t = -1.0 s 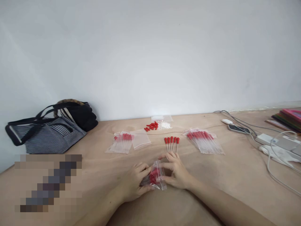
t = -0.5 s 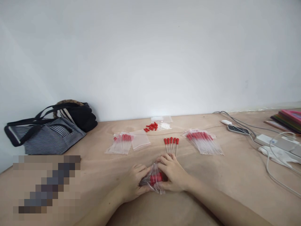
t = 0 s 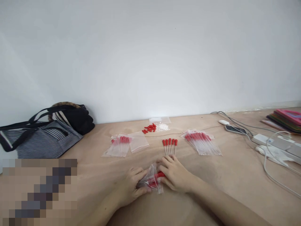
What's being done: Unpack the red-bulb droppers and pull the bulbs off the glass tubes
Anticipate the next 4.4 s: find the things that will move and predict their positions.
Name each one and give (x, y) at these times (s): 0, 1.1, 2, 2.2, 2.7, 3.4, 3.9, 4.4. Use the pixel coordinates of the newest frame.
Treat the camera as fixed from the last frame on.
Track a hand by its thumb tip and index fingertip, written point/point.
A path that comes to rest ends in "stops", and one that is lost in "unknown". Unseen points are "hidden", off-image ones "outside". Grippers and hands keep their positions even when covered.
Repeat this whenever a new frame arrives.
bunch of red-bulb droppers: (157, 176) (175, 159) (175, 147) (173, 145) (177, 145) stops
bunch of red-bulb droppers: hidden (149, 182) (149, 182) (149, 182) (149, 182) (153, 182) (157, 183) (158, 183)
left hand: (152, 190)/(151, 176) (150, 189)/(151, 178) (150, 189)/(150, 177) (150, 189)/(150, 178) (150, 189)/(150, 176) (154, 189)/(153, 178) (157, 190)/(157, 173) (153, 189)/(156, 172)
right hand: (159, 180)/(159, 174) (181, 155)/(181, 152) (171, 139)/(172, 140) (170, 140)/(169, 139) (174, 143)/(170, 136) (165, 179)/(160, 177) (162, 191)/(161, 181) (162, 190)/(161, 184)

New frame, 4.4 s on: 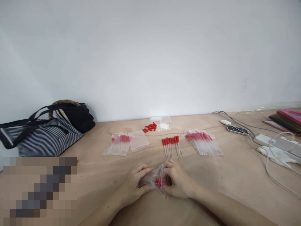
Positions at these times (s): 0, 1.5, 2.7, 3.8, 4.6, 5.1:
clear zip bag: (154, 180) (148, 180) (148, 180) (149, 181) (147, 167) (131, 132)
bunch of red-bulb droppers: (158, 182) (180, 148) (159, 145) (161, 148) stops
left hand: (154, 188)/(156, 171) (151, 165)/(153, 157) (168, 150)/(162, 147) (160, 153)/(157, 153) (134, 164)/(131, 165) (127, 131)/(126, 130)
right hand: (162, 189)/(162, 183) (184, 142)/(182, 141) (185, 152)/(184, 151) (163, 180)/(165, 178) (166, 172)/(163, 175) (164, 182)/(159, 181)

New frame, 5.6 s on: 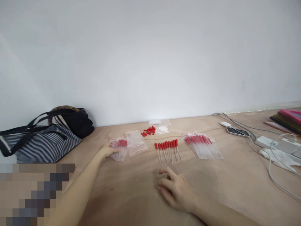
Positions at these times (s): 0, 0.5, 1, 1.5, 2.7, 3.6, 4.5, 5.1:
clear zip bag: (119, 149) (115, 171) (146, 189) (136, 188) (134, 185) (146, 198) (151, 205) (149, 207)
left hand: (122, 149)/(115, 148) (115, 166)/(113, 163) (145, 179)/(142, 174) (156, 175)/(151, 190) (147, 191)/(152, 187) (162, 170)/(159, 174) (161, 178)/(164, 185) (161, 180)/(164, 184)
right hand: (163, 188)/(160, 189) (163, 175)/(161, 174) (158, 182)/(160, 180) (156, 189)/(149, 187) (163, 185)/(160, 186) (168, 181)/(164, 184) (169, 184)/(167, 187) (169, 184)/(172, 191)

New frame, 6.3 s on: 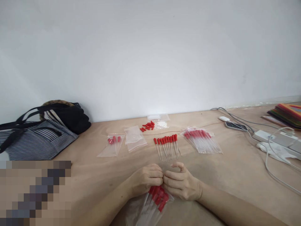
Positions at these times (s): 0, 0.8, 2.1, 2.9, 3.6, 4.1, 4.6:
clear zip bag: (150, 205) (156, 194) (152, 189) (154, 186) (156, 188) (159, 186) (157, 185)
bunch of red-bulb droppers: hidden hidden hidden (154, 181) (158, 181) (165, 179) (177, 168)
right hand: (166, 184)/(165, 187) (175, 190)/(168, 191) (163, 182)/(158, 176) (158, 186)/(158, 178) (164, 182)/(162, 179) (169, 177)/(172, 177) (182, 168)/(180, 171)

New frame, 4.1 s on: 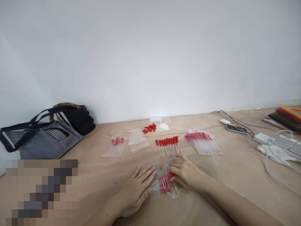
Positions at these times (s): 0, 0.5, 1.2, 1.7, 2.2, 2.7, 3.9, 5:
bunch of red-bulb droppers: (167, 178) (178, 167) (188, 149) (152, 146) stops
left hand: (152, 191)/(158, 172) (149, 192)/(155, 172) (185, 156)/(182, 160) (156, 148)/(153, 153) (154, 145)/(152, 145) (154, 146)/(152, 149) (160, 207)/(161, 169) (160, 213)/(160, 170)
right hand: (171, 177)/(173, 177) (183, 168)/(181, 170) (192, 152)/(188, 149) (186, 152)/(185, 153) (182, 160)/(181, 162) (180, 166)/(180, 167) (168, 176)/(165, 175) (166, 188)/(166, 181)

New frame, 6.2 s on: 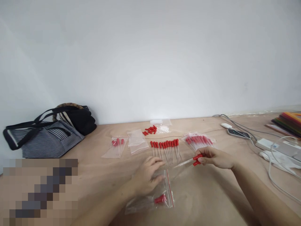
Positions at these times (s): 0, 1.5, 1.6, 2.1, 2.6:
bunch of red-bulb droppers: (190, 161) (181, 149) stops
left hand: (166, 177)/(169, 166) (154, 162)/(155, 159) (155, 190)/(159, 172) (155, 212)/(161, 185) (154, 211)/(160, 184)
right hand: (198, 162)/(199, 164) (179, 145)/(178, 145) (177, 162)/(176, 163) (164, 208)/(161, 198) (164, 206)/(162, 202)

